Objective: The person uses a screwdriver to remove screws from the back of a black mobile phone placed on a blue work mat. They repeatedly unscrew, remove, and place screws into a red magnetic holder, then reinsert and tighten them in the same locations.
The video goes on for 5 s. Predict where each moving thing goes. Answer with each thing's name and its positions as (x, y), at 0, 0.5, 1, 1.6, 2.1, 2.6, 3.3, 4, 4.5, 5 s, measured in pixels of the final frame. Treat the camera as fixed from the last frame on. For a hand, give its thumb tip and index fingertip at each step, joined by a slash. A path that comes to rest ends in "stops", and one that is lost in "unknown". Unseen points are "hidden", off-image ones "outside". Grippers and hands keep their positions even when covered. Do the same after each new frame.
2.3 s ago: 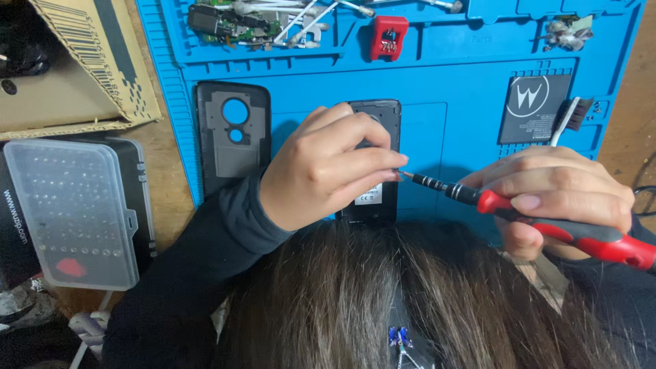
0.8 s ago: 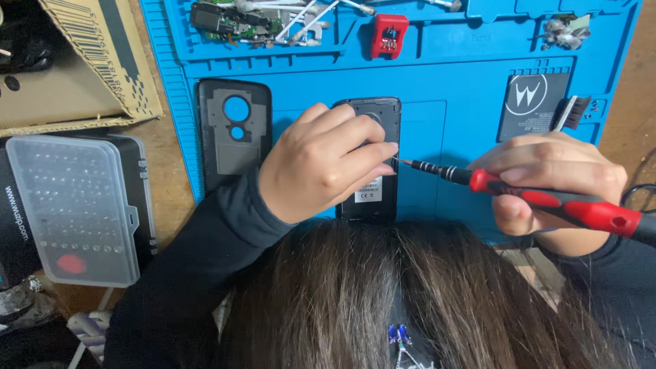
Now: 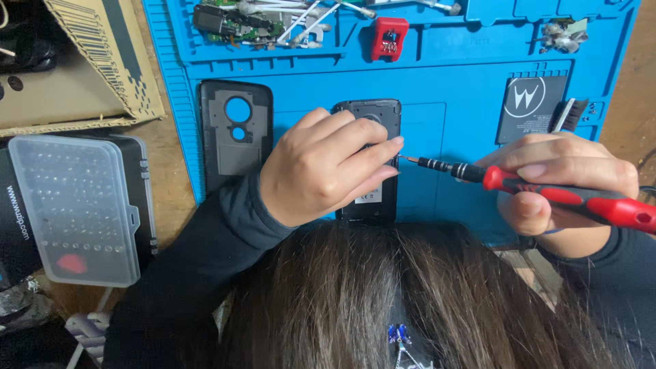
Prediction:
red and black screwdriver: (554, 193) (528, 160) (520, 157) (519, 159) (513, 160) (513, 165) (507, 156) hidden hidden hidden
black phone without back cover: (369, 166) (370, 162) (369, 161) (369, 162) (370, 163) (371, 165) (370, 167) (393, 249) stops
left hand: (394, 170)/(397, 141) (373, 128)/(375, 130) (374, 129)/(375, 130) (373, 133)/(377, 128) (372, 135)/(380, 124) (370, 130)/(380, 123) (373, 140)/(384, 127) (486, 294)/(522, 275) (477, 297)/(514, 277) (484, 279)/(506, 265)
right hand: (517, 193)/(528, 171) (485, 149)/(501, 140) (475, 146)/(495, 140) (475, 146)/(481, 151) (468, 147)/(473, 146) (461, 154)/(472, 152) (457, 151)/(468, 141) (440, 247)/(436, 166) (446, 177)/(434, 173) (430, 182)/(435, 172)

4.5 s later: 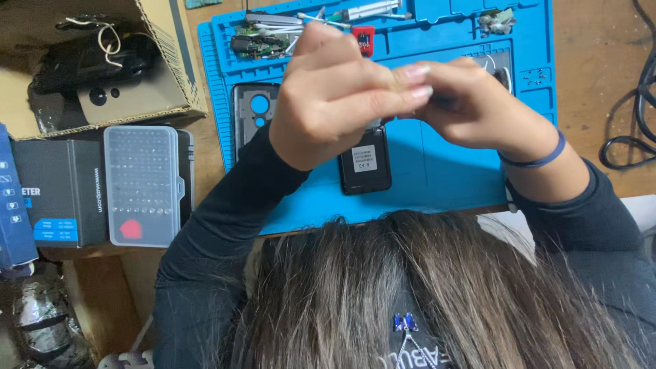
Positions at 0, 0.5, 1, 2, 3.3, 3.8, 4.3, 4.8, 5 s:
left hand: (398, 98)/(424, 90) (404, 92)/(424, 95) (412, 116)/(436, 109) (395, 106)/(417, 84) (376, 92)/(414, 82) (378, 90)/(414, 82) (391, 105)/(417, 88) (377, 88)/(410, 82) (398, 101)/(419, 93)
right hand: (406, 101)/(395, 95) (393, 102)/(395, 93) (387, 115)/(415, 98) (381, 134)/(418, 92) (396, 115)/(398, 107) (393, 104)/(396, 104) (382, 133)/(415, 92) (399, 117)/(385, 46) (386, 127)/(411, 83)

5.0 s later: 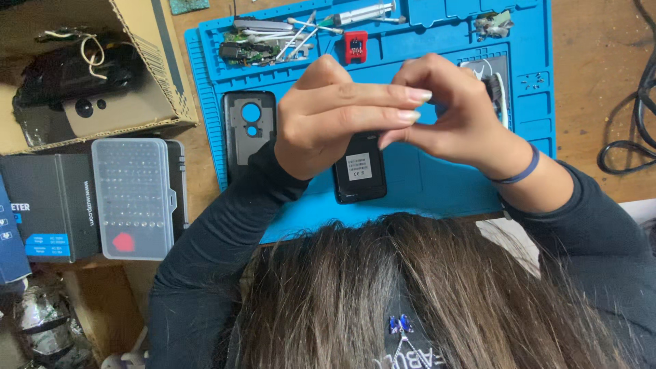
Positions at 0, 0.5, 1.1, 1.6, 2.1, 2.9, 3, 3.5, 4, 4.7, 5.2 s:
red and black screwdriver: hidden hidden hidden (474, 22) outside (460, 8) (459, 9) (457, 12) (453, 16) (450, 18) (448, 20)
left hand: (388, 125)/(410, 117) (382, 131)/(410, 115) (377, 122)/(407, 113) (345, 35)/(348, 37) (352, 49)/(345, 53) (365, 50)/(359, 50) (365, 49)/(359, 50) (359, 45)/(359, 50) stops
right hand: (379, 142)/(403, 98) (374, 154)/(406, 91) (375, 140)/(393, 106) (434, 53)/(466, 13) (443, 13)/outside (434, 21)/outside (434, 22)/(453, 1) (431, 28)/(449, 4) (429, 31)/(445, 8) (427, 33)/(444, 9) (426, 35)/(442, 12)

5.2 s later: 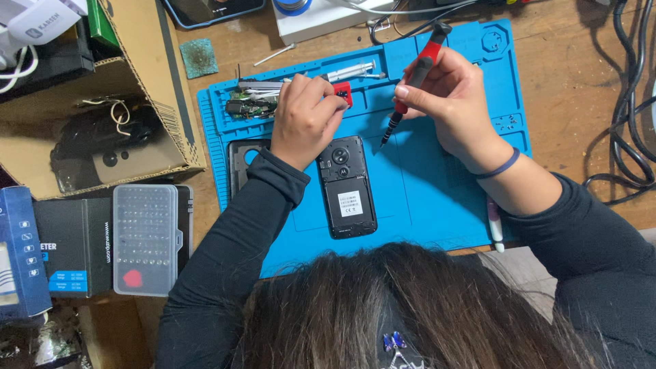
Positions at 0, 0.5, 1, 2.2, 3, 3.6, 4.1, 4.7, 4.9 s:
red and black screwdriver: (415, 80) (433, 74) (466, 109) (455, 108) (439, 119) (420, 173) (417, 158) stops
left hand: (343, 101)/(341, 105) (325, 102)/(321, 108) (339, 128)/(342, 134) (379, 166)/(372, 158) (313, 135)/(309, 140) (316, 149)/(324, 158) (315, 151)/(321, 156) (314, 156)/(326, 132) (306, 151)/(310, 122)
right hand: (397, 93)/(409, 74) (431, 66)/(427, 59) (477, 120)/(469, 101) (442, 105)/(454, 90) (430, 117)/(442, 101) (420, 182)/(442, 164) (420, 169)/(434, 149) stops

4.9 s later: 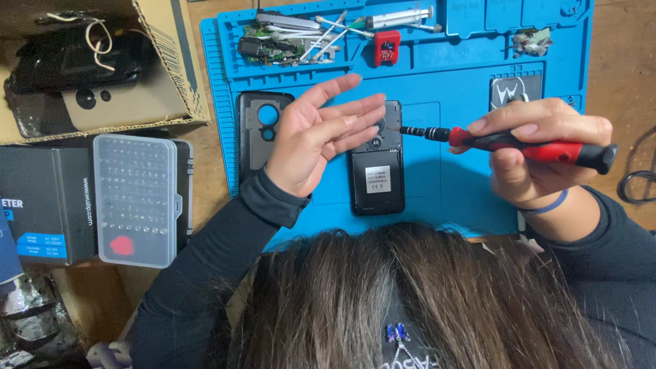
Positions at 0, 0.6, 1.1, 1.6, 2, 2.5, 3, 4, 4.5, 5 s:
red and black screwdriver: (504, 142) (514, 130) (486, 126) (486, 123) (488, 123) (493, 121) (495, 134) (477, 119) (482, 119) (488, 65)
left hand: (351, 118)/(356, 79) (368, 131)/(330, 95) (367, 128)/(347, 119) (371, 132)/(366, 128) (374, 132)/(365, 122) (384, 150)/(368, 119) (379, 149)/(378, 90) (379, 151)/(384, 86) (380, 150)/(389, 85) (376, 149)/(388, 82)
right hand: (506, 156)/(525, 131) (540, 133)/(547, 112) (499, 131)/(510, 108) (499, 128)/(511, 102) (501, 129)/(514, 103) (508, 124)/(518, 99) (475, 138)/(487, 118) (453, 121)/(463, 101) (460, 122)/(473, 98) (502, 41)/(496, 29)

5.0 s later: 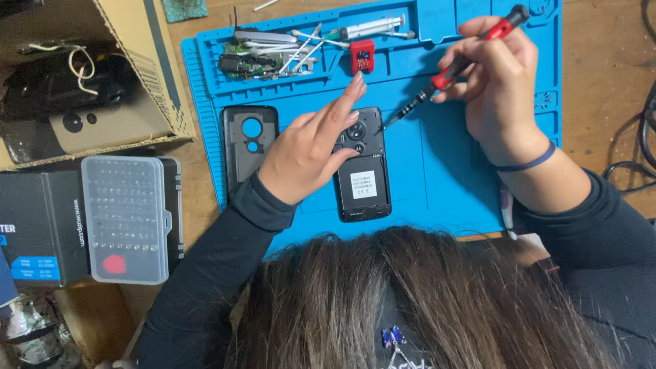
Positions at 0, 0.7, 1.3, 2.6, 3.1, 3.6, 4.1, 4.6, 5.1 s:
red and black screwdriver: (458, 68) (452, 65) (451, 66) (451, 65) (475, 51) (433, 103) (439, 87) (436, 85) (422, 115)
left hand: (358, 155)/(360, 91) (356, 152)/(362, 92) (356, 152)/(362, 91) (369, 152)/(379, 124) (366, 151)/(376, 127) (366, 149)/(374, 134) (366, 141)/(371, 130) (366, 145)/(375, 128) (367, 122)/(392, 101)
right hand: (469, 45)/(463, 33) (460, 44)/(457, 33) (458, 45)/(455, 34) (457, 45)/(454, 34) (450, 64)/(472, 36) (408, 122)/(414, 91) (426, 108)/(431, 83) (422, 107)/(426, 83) (392, 124)/(407, 106)

